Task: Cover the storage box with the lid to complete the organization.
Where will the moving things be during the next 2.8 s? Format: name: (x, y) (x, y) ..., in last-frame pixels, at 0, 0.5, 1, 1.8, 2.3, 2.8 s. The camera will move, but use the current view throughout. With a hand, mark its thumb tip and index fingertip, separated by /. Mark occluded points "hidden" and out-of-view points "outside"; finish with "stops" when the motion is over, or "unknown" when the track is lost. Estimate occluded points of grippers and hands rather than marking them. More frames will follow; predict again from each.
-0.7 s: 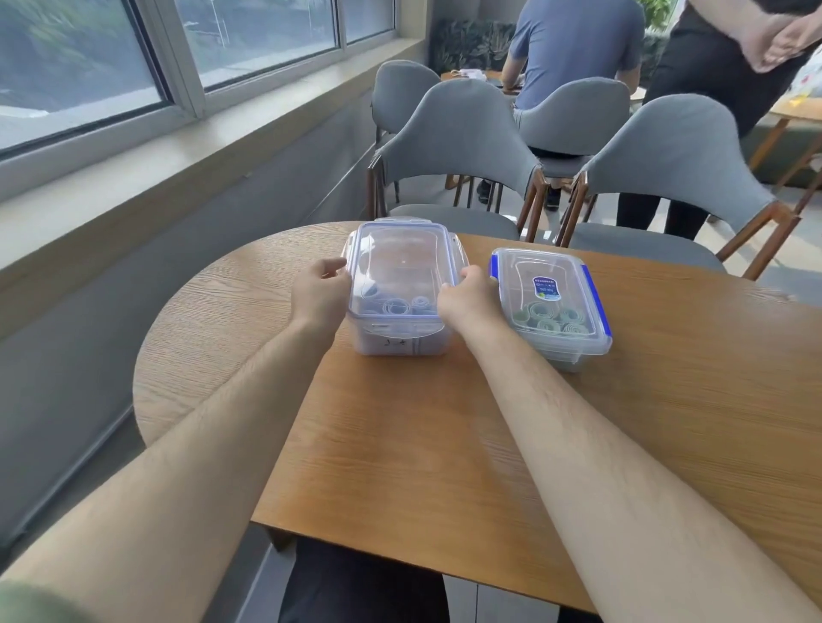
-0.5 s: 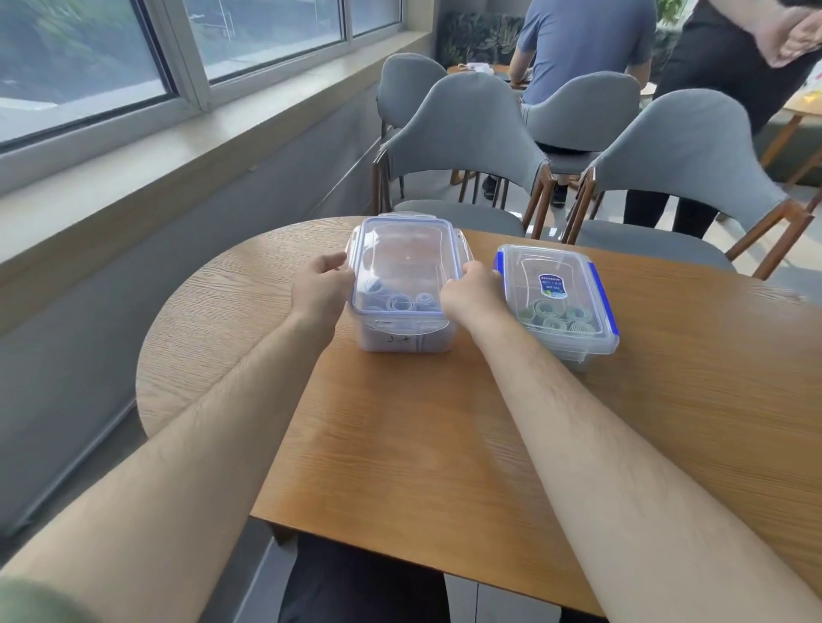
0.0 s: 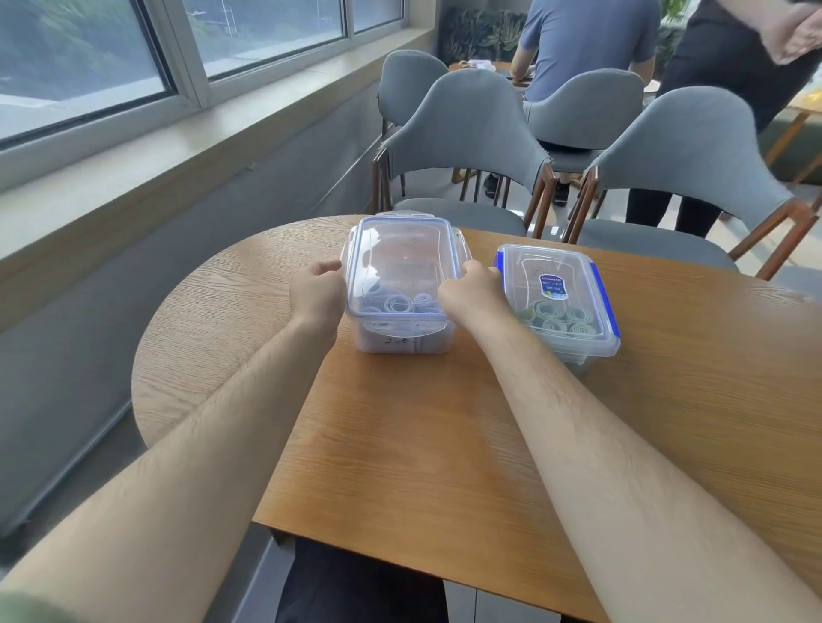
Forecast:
left hand: (336, 289)/(341, 266) (378, 247)/(359, 251) (377, 251)/(355, 246) (420, 224)/(412, 215) (424, 222)/(410, 223) (431, 216)/(411, 230)
right hand: (455, 292)/(463, 269) (426, 254)/(459, 262) (428, 260)/(446, 264) (382, 325)/(395, 278) (389, 320)/(404, 286) (387, 324)/(401, 284)

